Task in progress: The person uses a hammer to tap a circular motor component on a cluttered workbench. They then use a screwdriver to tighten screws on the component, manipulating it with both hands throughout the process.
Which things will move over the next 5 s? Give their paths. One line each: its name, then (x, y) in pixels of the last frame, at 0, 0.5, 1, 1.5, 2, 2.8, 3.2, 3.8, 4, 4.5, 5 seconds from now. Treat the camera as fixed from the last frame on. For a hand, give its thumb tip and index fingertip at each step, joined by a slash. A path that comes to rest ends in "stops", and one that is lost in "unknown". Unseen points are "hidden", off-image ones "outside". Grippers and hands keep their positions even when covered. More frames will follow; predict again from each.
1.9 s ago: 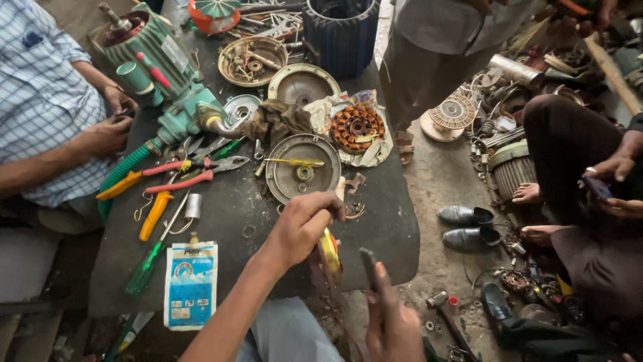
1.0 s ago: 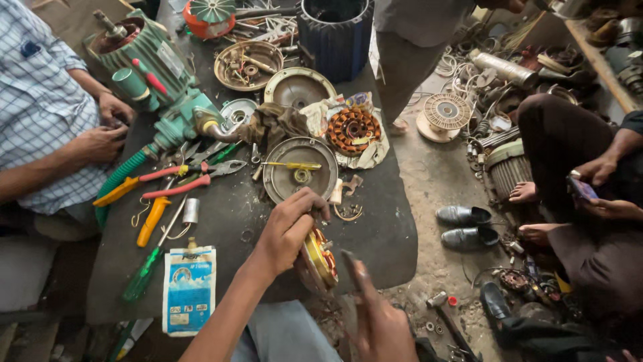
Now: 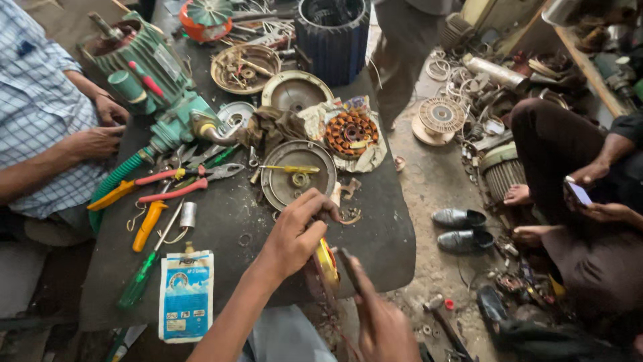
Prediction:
flat metal file: (351, 271) (342, 272) (358, 274) (344, 270) (351, 273) (366, 276) (369, 279) (358, 272) (360, 269) (354, 274) (364, 271)
right hand: (358, 298)/(355, 256) (362, 310)/(351, 264) (364, 298)/(367, 257) (364, 307)/(357, 255) (360, 304)/(357, 261) (371, 298)/(374, 258) (372, 300)/(380, 261) (364, 300)/(366, 257) (365, 297)/(368, 259) (361, 305)/(362, 263) (369, 298)/(375, 260)

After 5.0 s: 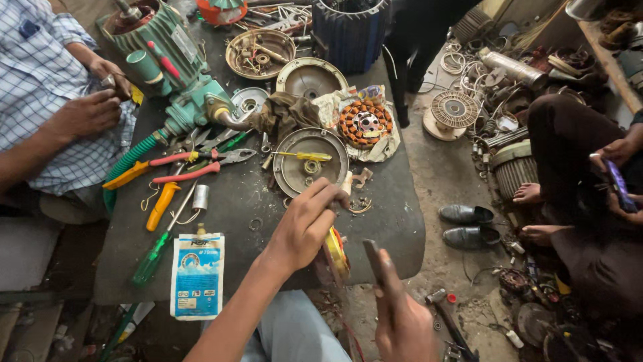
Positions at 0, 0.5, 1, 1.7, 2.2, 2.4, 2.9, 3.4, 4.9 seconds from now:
copper-wound stator in round housing: (334, 255) (337, 252) (336, 253) (333, 255) (332, 257) (331, 258) (331, 264) (335, 255) (306, 257)
flat metal file: (375, 264) (356, 257) (381, 258) (378, 268) (367, 266) (369, 267) (370, 276) (356, 263) (373, 197)
left hand: (333, 216)/(336, 212) (334, 210)/(346, 206) (339, 221)/(333, 213) (327, 219)/(340, 212) (332, 223)/(329, 214) (327, 218)/(343, 210) (334, 233)/(330, 223) (330, 213)/(346, 206) (296, 215)/(295, 210)
right hand: (378, 292)/(387, 254) (367, 297)/(366, 251) (383, 288)/(393, 253) (379, 291)/(391, 259) (373, 298)/(376, 261) (373, 294)/(383, 257) (378, 297)/(379, 259) (369, 300)/(366, 257) (386, 208)/(380, 188)

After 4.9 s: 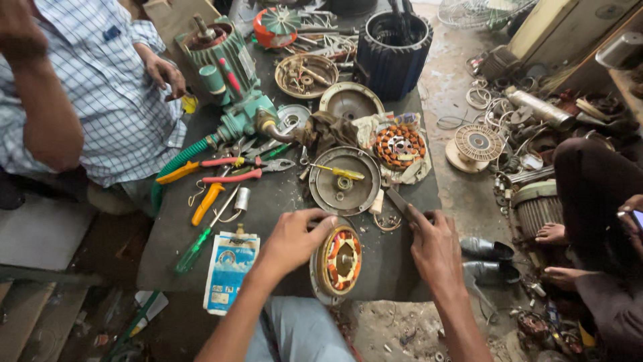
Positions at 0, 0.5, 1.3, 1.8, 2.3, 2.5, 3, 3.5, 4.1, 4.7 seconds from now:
copper-wound stator in round housing: (339, 260) (333, 262) (311, 256) (307, 258) stops
flat metal file: (407, 211) (426, 244) (361, 277) stops
small yellow screwdriver: (341, 172) (341, 172) (341, 172) (341, 172) (341, 172) (341, 172) (336, 174) (283, 208) stops
round maroon motor cover with grey inside: (345, 181) (345, 181) (345, 181) (345, 181) (345, 181) (345, 181) (345, 181) (343, 184) (350, 159) (424, 259)
left hand: (332, 220)/(330, 216) (326, 223)/(328, 214) (324, 242)/(321, 215) (322, 243)/(317, 216) (309, 223)/(316, 216) (309, 221)/(316, 215) (284, 225)/(294, 213) (244, 272)/(259, 265) (273, 266)/(284, 257) (437, 333)/(432, 290)
right hand: (414, 225)/(410, 205) (406, 220)/(402, 204) (329, 280)/(334, 262) (315, 281)/(327, 254) (311, 288)/(326, 241) (308, 284)/(327, 240) (344, 194)/(346, 184) (326, 176)/(305, 159) (365, 142)/(362, 129) (474, 250)/(477, 239)

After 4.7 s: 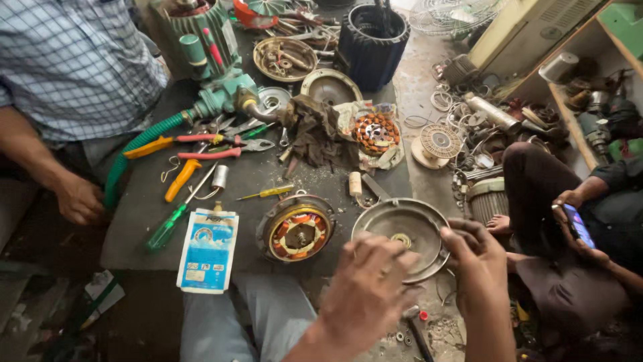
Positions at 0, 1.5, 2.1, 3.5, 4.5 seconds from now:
flat metal file: (376, 188) (376, 188) (376, 188) (397, 208) (400, 256)
round maroon motor cover with grey inside: (401, 239) (299, 225) (299, 227) (296, 223) (306, 224)
left hand: (416, 298)/(415, 258) (296, 221)/(241, 204) (297, 228)/(262, 201) (304, 214)/(277, 197) (313, 216)/(284, 199)
right hand: (447, 228)/(449, 219) (314, 240)/(340, 200) (317, 242)/(342, 204) (410, 235)/(419, 218) (386, 289)/(385, 281)

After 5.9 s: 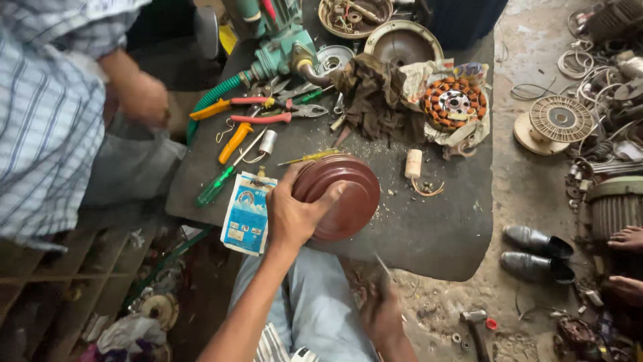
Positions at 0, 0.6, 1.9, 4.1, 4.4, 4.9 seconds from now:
flat metal file: (385, 277) (407, 180) (366, 188) stops
round maroon motor cover with grey inside: (337, 196) (337, 193) (363, 204) (282, 190) (299, 188) (280, 196)
hammer with dark handle: (477, 335) (477, 335) (477, 335) (368, 342) (381, 338) (327, 256)
left hand: (343, 186)/(318, 164) (345, 183)/(318, 158) (387, 210)/(375, 188) (318, 227)/(307, 212) (299, 173)/(286, 153) (285, 182)/(264, 158)
right hand: (370, 289)/(372, 278) (421, 216)/(432, 196) (481, 331)/(529, 333) (380, 350)/(387, 350) (371, 349)/(380, 331) (293, 266)/(302, 265)

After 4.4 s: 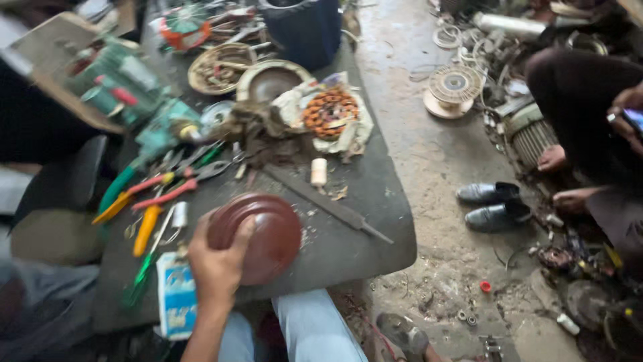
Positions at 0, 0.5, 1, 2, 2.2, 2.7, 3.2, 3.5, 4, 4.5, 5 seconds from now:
copper-wound stator in round housing: hidden hidden hidden hidden hidden hidden hidden hidden hidden (260, 263) (236, 258)
round maroon motor cover with grey inside: (255, 237) (240, 252) (230, 253) (223, 247) (218, 246) (225, 249) (226, 243) (228, 243) (229, 243) (277, 274) (237, 269)
hammer with dark handle: (404, 340) (293, 300) (299, 303) (307, 302) (289, 296) (308, 308) (294, 287) (289, 287) (380, 226) (385, 220) (385, 220)
left hand: (249, 225)/(232, 212) (238, 237)/(213, 225) (228, 238)/(208, 230) (222, 238)/(206, 230) (220, 238)/(204, 227) (223, 236)/(206, 227) (221, 230)/(206, 223) (223, 234)/(209, 229) (231, 251)/(214, 217) (249, 302)/(228, 239) (232, 288)/(241, 268)
right hand: (394, 353)/(396, 332) (279, 309)/(289, 305) (280, 309)/(291, 308) (292, 312)/(299, 297) (277, 309)/(289, 306) (285, 304)/(290, 303) (284, 308)/(296, 304) (279, 304)/(289, 295) (370, 228)/(386, 214) (309, 235)/(303, 234) (269, 266)/(276, 231)

